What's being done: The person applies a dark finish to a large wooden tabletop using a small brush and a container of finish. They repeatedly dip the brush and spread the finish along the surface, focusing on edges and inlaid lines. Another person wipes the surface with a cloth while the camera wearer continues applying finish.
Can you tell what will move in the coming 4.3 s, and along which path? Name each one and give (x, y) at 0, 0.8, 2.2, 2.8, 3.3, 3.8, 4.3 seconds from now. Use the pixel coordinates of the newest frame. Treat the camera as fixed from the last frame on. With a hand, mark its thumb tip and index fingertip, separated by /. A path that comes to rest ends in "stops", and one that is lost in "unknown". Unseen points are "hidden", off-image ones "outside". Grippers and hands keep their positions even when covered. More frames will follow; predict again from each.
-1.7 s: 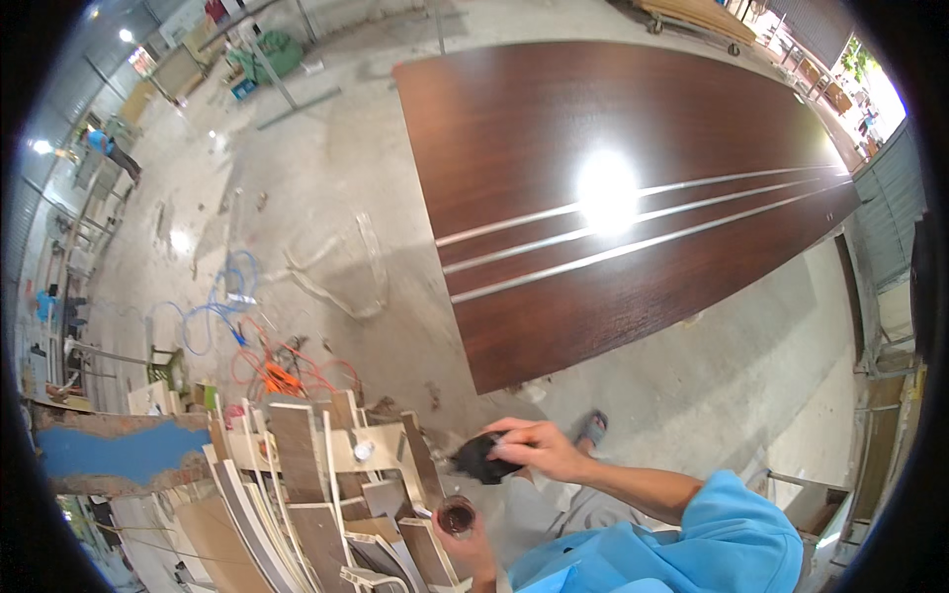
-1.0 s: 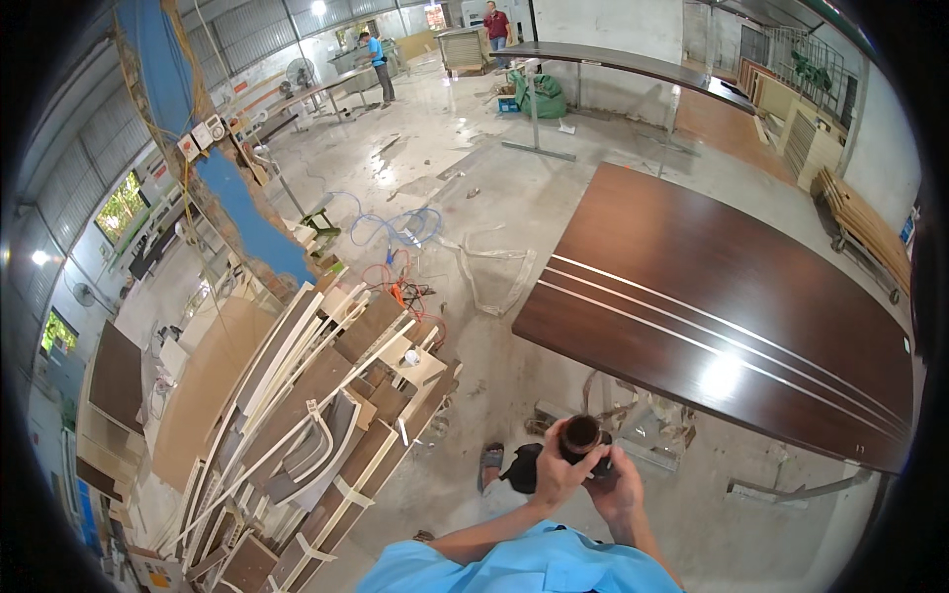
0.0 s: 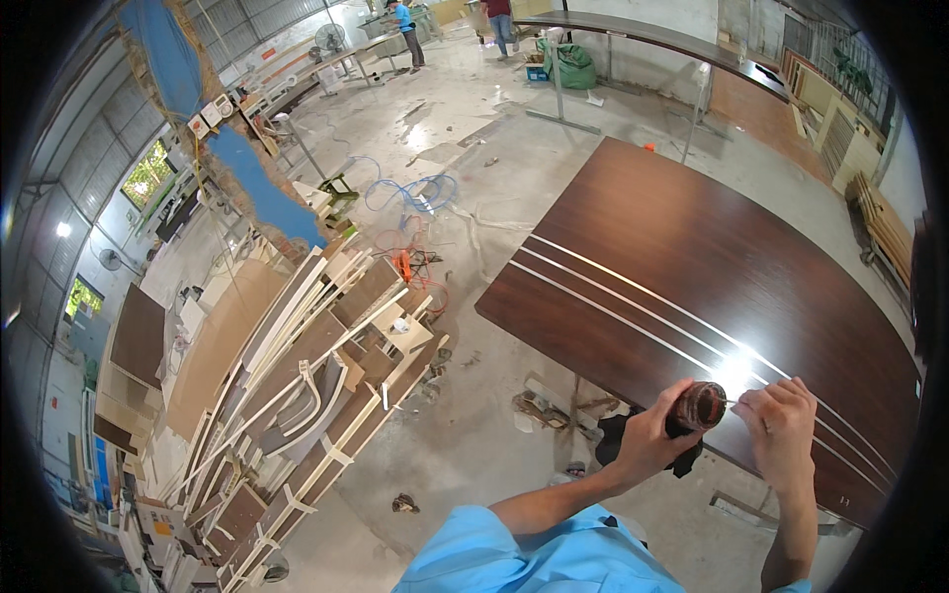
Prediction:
glass jar of brown finish: (697, 409) (753, 419) (689, 478) (689, 486) (688, 484) (683, 481) (676, 478)
small thin paintbrush: (737, 403) (785, 418) (749, 501) (740, 488) (740, 488) (755, 492) (721, 483)
black cloth: (617, 439) (738, 454) (674, 514) (685, 508) (683, 507) (681, 503) (675, 500)
left hand: (704, 430)/(686, 376) (750, 441)/(744, 390) (689, 504)/(699, 455) (681, 512)/(700, 462) (678, 509)/(699, 461) (675, 507)/(694, 458) (669, 505)/(686, 454)
right hand: (743, 410)/(754, 411) (787, 425)/(793, 424) (747, 504)/(745, 502) (739, 493)/(739, 492) (738, 488)/(737, 488) (752, 493)/(751, 493) (723, 479)/(722, 478)

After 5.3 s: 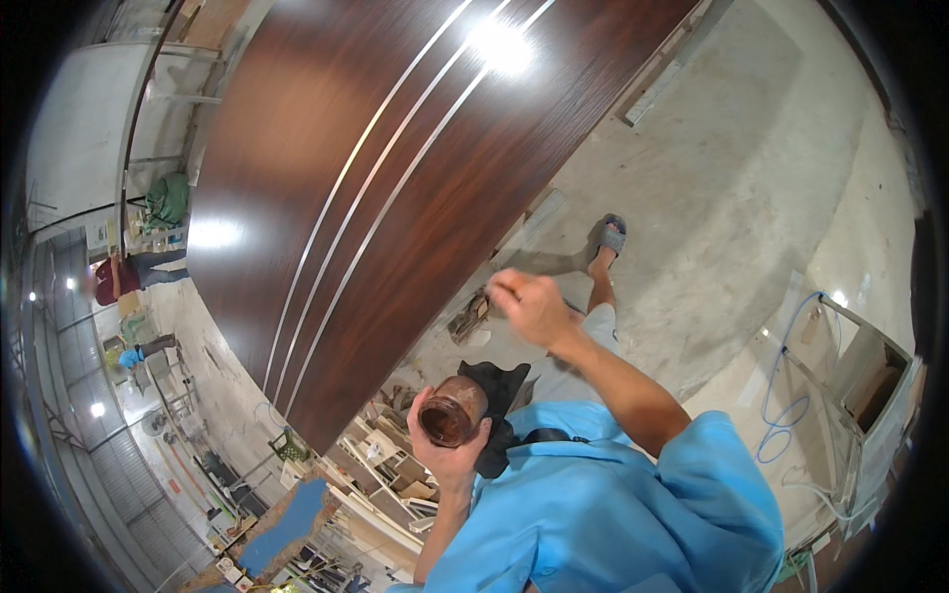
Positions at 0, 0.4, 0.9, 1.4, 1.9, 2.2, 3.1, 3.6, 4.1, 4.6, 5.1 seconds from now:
glass jar of brown finish: (451, 414) (441, 421) (446, 416) (468, 388) (482, 363) (485, 354) (517, 313) (530, 310) (517, 333) (506, 342) (505, 331)
small thin paintbrush: (497, 289) (459, 320) (582, 180) (625, 137) (632, 142) (654, 115) (657, 114) (637, 133) (592, 182) (591, 190) (548, 278)
black cloth: (495, 406) (486, 417) (492, 411) (521, 379) (538, 355) (541, 346) (571, 301) (581, 300) (570, 323) (558, 330) (554, 327)
left hand: (489, 420)/(424, 389) (476, 427)/(416, 398) (482, 423)/(422, 392) (506, 399)/(441, 359) (523, 375)/(453, 332) (524, 367)/(455, 322) (562, 330)/(482, 277) (572, 325)/(496, 275) (559, 349)/(484, 300) (549, 355)/(472, 311) (553, 338)/(460, 302)
right hand: (494, 289)/(498, 284) (466, 322)/(470, 315) (576, 186)/(578, 179) (620, 147)/(620, 147) (627, 139)/(630, 138) (644, 119)/(649, 120) (651, 118)/(654, 121) (623, 144)/(634, 146) (590, 186)/(602, 185) (592, 190)/(599, 194) (567, 304)/(562, 302)

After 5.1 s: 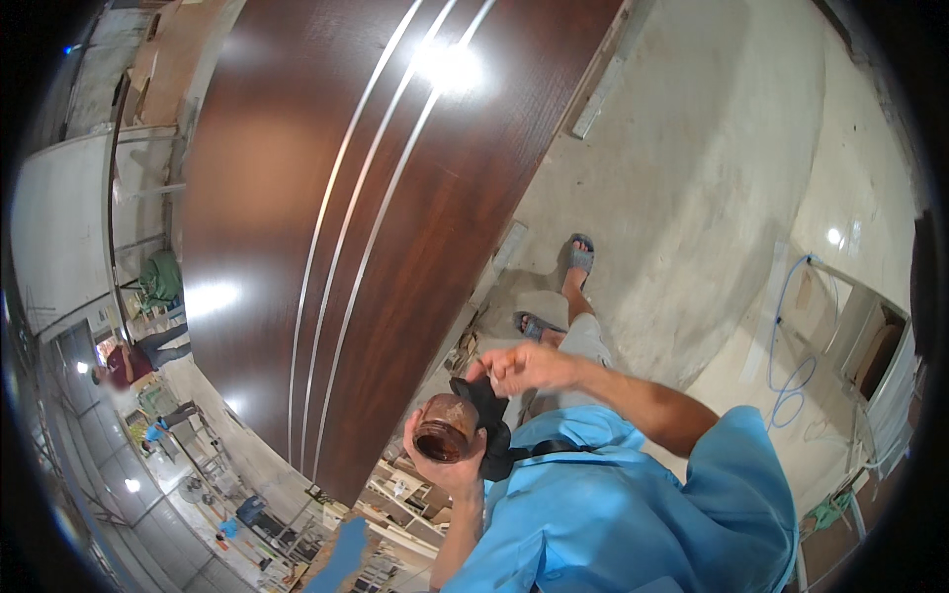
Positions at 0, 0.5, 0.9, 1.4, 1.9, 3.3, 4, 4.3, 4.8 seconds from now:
glass jar of brown finish: (445, 430) (466, 393) (470, 366) (488, 451) (485, 509) (490, 524) (412, 543) (404, 532) (416, 515)
small thin paintbrush: (480, 372) hidden hidden hidden hidden hidden (416, 507) (432, 497) (469, 472)
black cloth: (488, 417) (525, 410) (537, 252) (513, 183) (386, 464) (424, 393) (431, 527) (438, 535) (450, 515)
left hand: (486, 428)/(406, 413) (495, 388)/(427, 377) (503, 351)/(426, 374) (502, 435)/(471, 452) (491, 497)/(476, 511) (496, 509)/(482, 529) (418, 538)/(403, 545) (406, 529)/(395, 528) (419, 508)/(404, 514)
right hand: (499, 393)/(497, 388) (518, 376)/(487, 363) (563, 204)/(571, 197) (521, 182)/(531, 162) (384, 477)/(380, 473) (442, 397)/(438, 391) (424, 515)/(430, 507) (422, 521)/(427, 516) (464, 468)/(474, 460)

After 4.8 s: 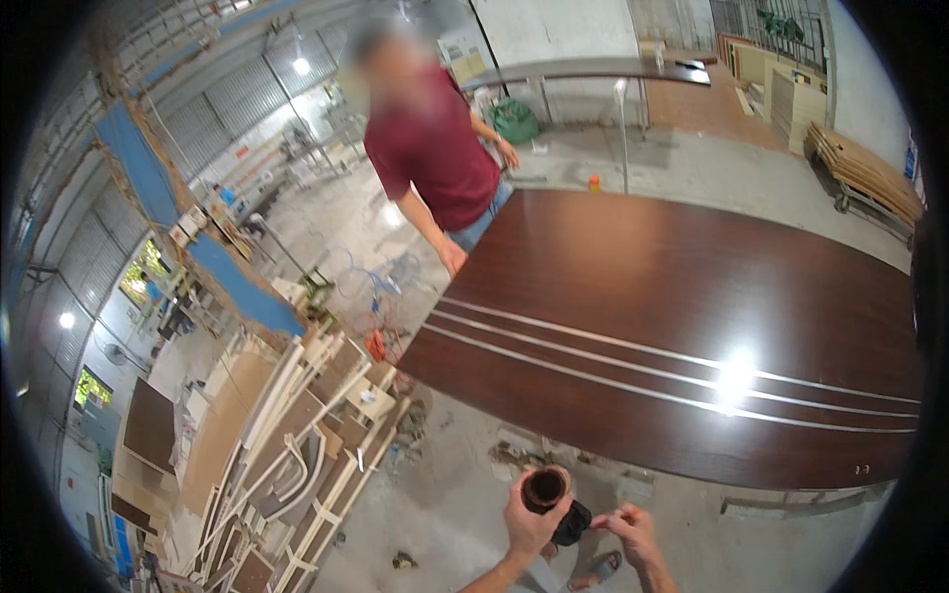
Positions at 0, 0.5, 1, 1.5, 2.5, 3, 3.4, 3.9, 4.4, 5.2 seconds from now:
glass jar of brown finish: (546, 489) (589, 531) (579, 550) (573, 535) (548, 530) (558, 531) (577, 534) (619, 538) (647, 538) (654, 540)
small thin paintbrush: (599, 523) (715, 528) (708, 526) (697, 486) (659, 487) (687, 492) (708, 497) (747, 505) (768, 503) (758, 501)
black cloth: (569, 523) (612, 568) (601, 588) (595, 562) (562, 556) (569, 559) (589, 562) (625, 566) (652, 567) (659, 567)
left hand: (571, 494)/(533, 474) (618, 538)/(578, 517) (608, 556)/(567, 535) (595, 541)/(566, 519) (562, 541)/(543, 516) (570, 542)/(554, 518) (591, 545)/(576, 521) (630, 550)/(618, 524) (657, 551)/(648, 525) (663, 553)/(653, 526)
right hand: (610, 520)/(614, 524) (706, 533)/(708, 540) (705, 530)/(704, 537) (696, 494)/(693, 488) (655, 491)/(658, 486) (678, 498)/(680, 494) (703, 501)/(705, 497) (741, 507)/(741, 504) (772, 505)/(772, 502) (756, 507)/(756, 506)

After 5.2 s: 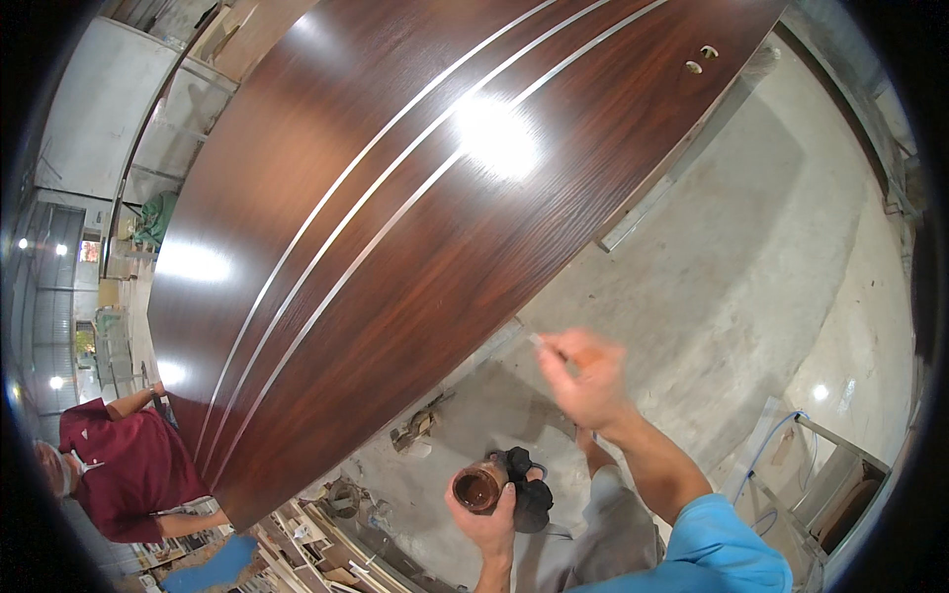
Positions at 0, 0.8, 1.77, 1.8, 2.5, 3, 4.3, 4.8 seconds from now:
glass jar of brown finish: (479, 488) (465, 497) (401, 550) (398, 551) (379, 556) (379, 553) (364, 569) (362, 583)
small thin paintbrush: (537, 339) (563, 313) (395, 457) (391, 464) (344, 493) (365, 476) (302, 512) (269, 531)
black cloth: (529, 500) (515, 509) (437, 557) (435, 558) (409, 562) (410, 561) (386, 572) (378, 580)
left hand: (511, 486)/(462, 474) (494, 494)/(448, 482) (422, 545)/(390, 536) (419, 545)/(388, 537) (392, 555)/(367, 549) (393, 553)/(369, 546) (372, 565)/(359, 564) (367, 578)/(358, 580)
right hand: (546, 351)/(544, 347) (559, 333)/(559, 330) (392, 473)/(393, 470) (386, 474)/(387, 472) (342, 499)/(344, 497) (366, 485)/(367, 480) (304, 521)/(305, 518) (271, 536)/(275, 534)

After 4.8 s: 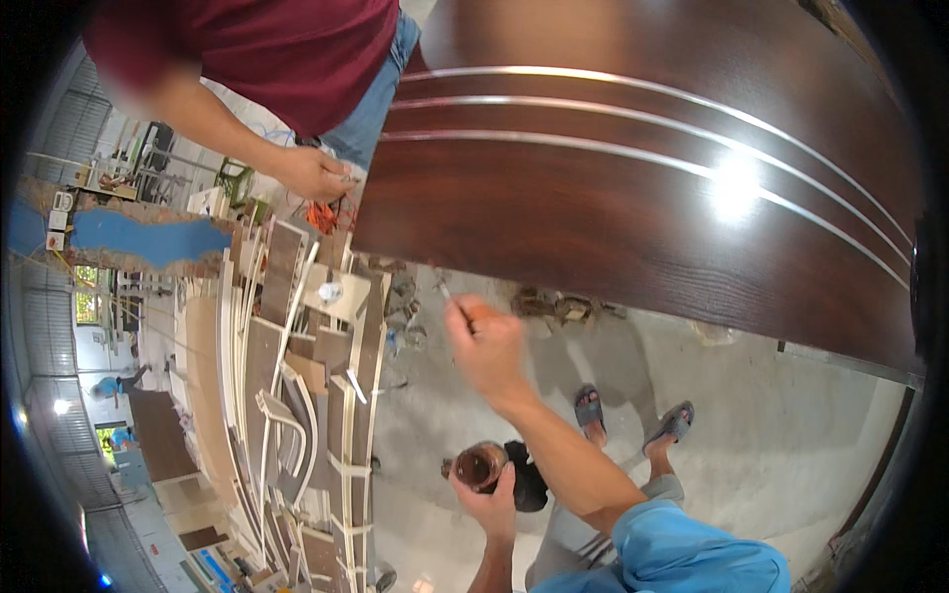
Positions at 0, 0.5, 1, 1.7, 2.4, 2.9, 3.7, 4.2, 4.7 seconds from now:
glass jar of brown finish: (479, 467) (476, 456) (684, 441) (871, 429) (870, 410) (854, 403) stops
small thin paintbrush: (448, 295) (471, 348) (777, 413) (890, 437) (890, 423) (898, 386) (892, 386) stops
black cloth: (526, 480) (529, 476) (704, 475) (864, 457) (867, 437) (849, 433) stops
left hand: (506, 467)/(466, 456) (511, 448)/(471, 438) (713, 448)/(678, 410) (866, 440)/(877, 408) (868, 419)/(876, 387) (853, 413)/(858, 382) stops
right hand: (449, 308)/(451, 309) (480, 360)/(485, 354) (778, 429)/(772, 424) unknown

